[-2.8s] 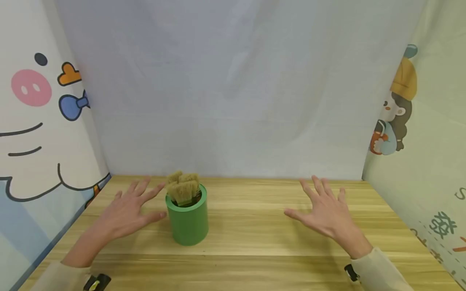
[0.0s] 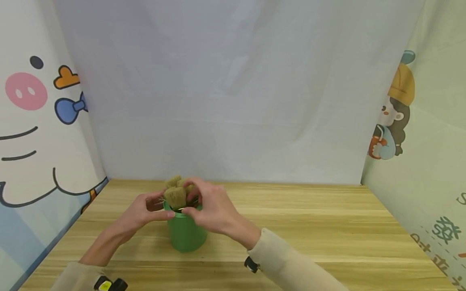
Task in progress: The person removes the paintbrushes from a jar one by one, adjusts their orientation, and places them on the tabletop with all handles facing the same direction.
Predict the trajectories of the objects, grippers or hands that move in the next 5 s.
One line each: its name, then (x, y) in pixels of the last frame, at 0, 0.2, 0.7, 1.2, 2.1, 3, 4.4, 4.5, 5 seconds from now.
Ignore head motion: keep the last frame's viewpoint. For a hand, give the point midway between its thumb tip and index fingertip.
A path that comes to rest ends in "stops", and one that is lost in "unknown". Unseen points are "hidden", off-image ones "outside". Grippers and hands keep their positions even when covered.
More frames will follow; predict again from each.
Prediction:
wide yellow-handled paintbrush: (177, 204) (176, 203) (175, 202) (184, 202) (184, 198) (205, 155) (232, 208) (230, 210) (226, 220)
right hand: (183, 196) (181, 195) (176, 195) (184, 193) (186, 180) (210, 134) (232, 182) (230, 184) (225, 192)

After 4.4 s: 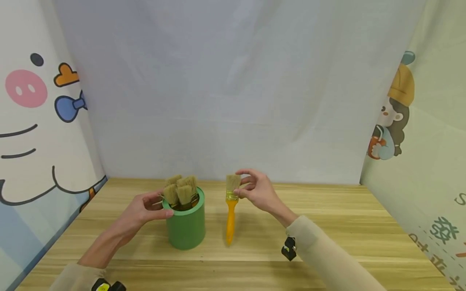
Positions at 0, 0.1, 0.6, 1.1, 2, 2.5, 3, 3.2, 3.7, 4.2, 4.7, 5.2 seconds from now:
wide yellow-handled paintbrush: (232, 207) (230, 209) (225, 219) (224, 226) (224, 231) stops
right hand: (232, 181) (230, 183) (225, 191) (223, 199) (224, 206) (225, 207) (226, 207) (227, 205) (222, 191) (201, 193) (188, 194) (185, 193)

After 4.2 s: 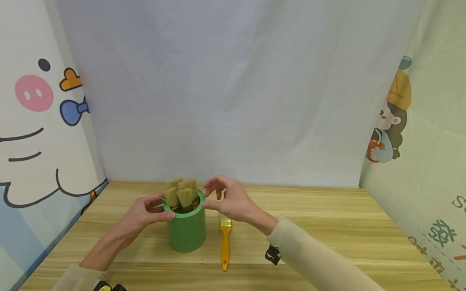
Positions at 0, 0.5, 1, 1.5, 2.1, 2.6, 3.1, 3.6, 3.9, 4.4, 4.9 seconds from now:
narrow yellow-handled paintbrush: (186, 203) (186, 203) (185, 201) (186, 201) (187, 202) (191, 201) (197, 182) (223, 166) (236, 180) (245, 202) (245, 215)
right hand: (202, 195) (189, 196) (187, 195) (188, 195) (189, 194) (190, 183) (200, 161) (226, 146) (237, 157) (244, 177) (244, 189)

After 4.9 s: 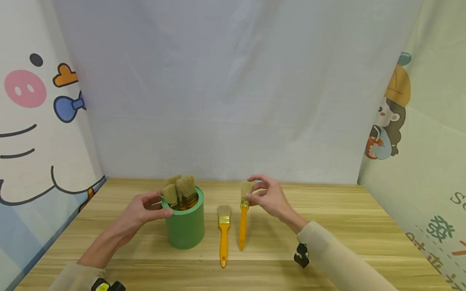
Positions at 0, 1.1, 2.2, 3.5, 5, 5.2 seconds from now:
narrow yellow-handled paintbrush: (244, 213) (241, 229) stops
right hand: (242, 187) (238, 203) (239, 207) (238, 197) (189, 184) (188, 185)

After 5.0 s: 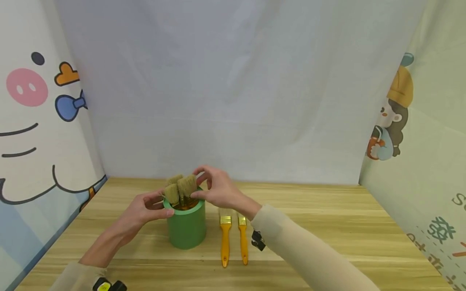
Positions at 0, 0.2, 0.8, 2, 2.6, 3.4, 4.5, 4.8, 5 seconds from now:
wide yellow-handled paintbrush: (189, 199) (189, 199) (189, 200) (190, 199) (192, 185) (206, 166) (248, 195) (254, 204) (257, 213)
right hand: (191, 184) (190, 184) (190, 186) (190, 182) (193, 164) (208, 144) (248, 172) (253, 180) (255, 186)

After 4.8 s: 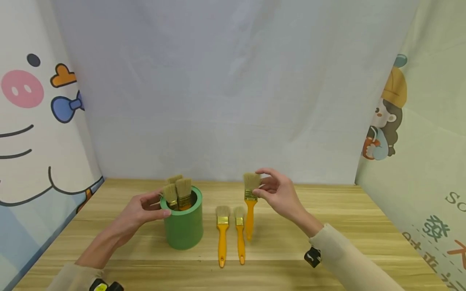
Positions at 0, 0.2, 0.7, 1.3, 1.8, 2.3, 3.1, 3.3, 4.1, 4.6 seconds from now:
wide yellow-handled paintbrush: (250, 205) (254, 213) (257, 224) (256, 230) stops
right hand: (250, 181) (252, 186) (255, 196) (254, 203) (254, 207) (254, 208) (253, 208) (253, 208) (249, 197) (225, 196)

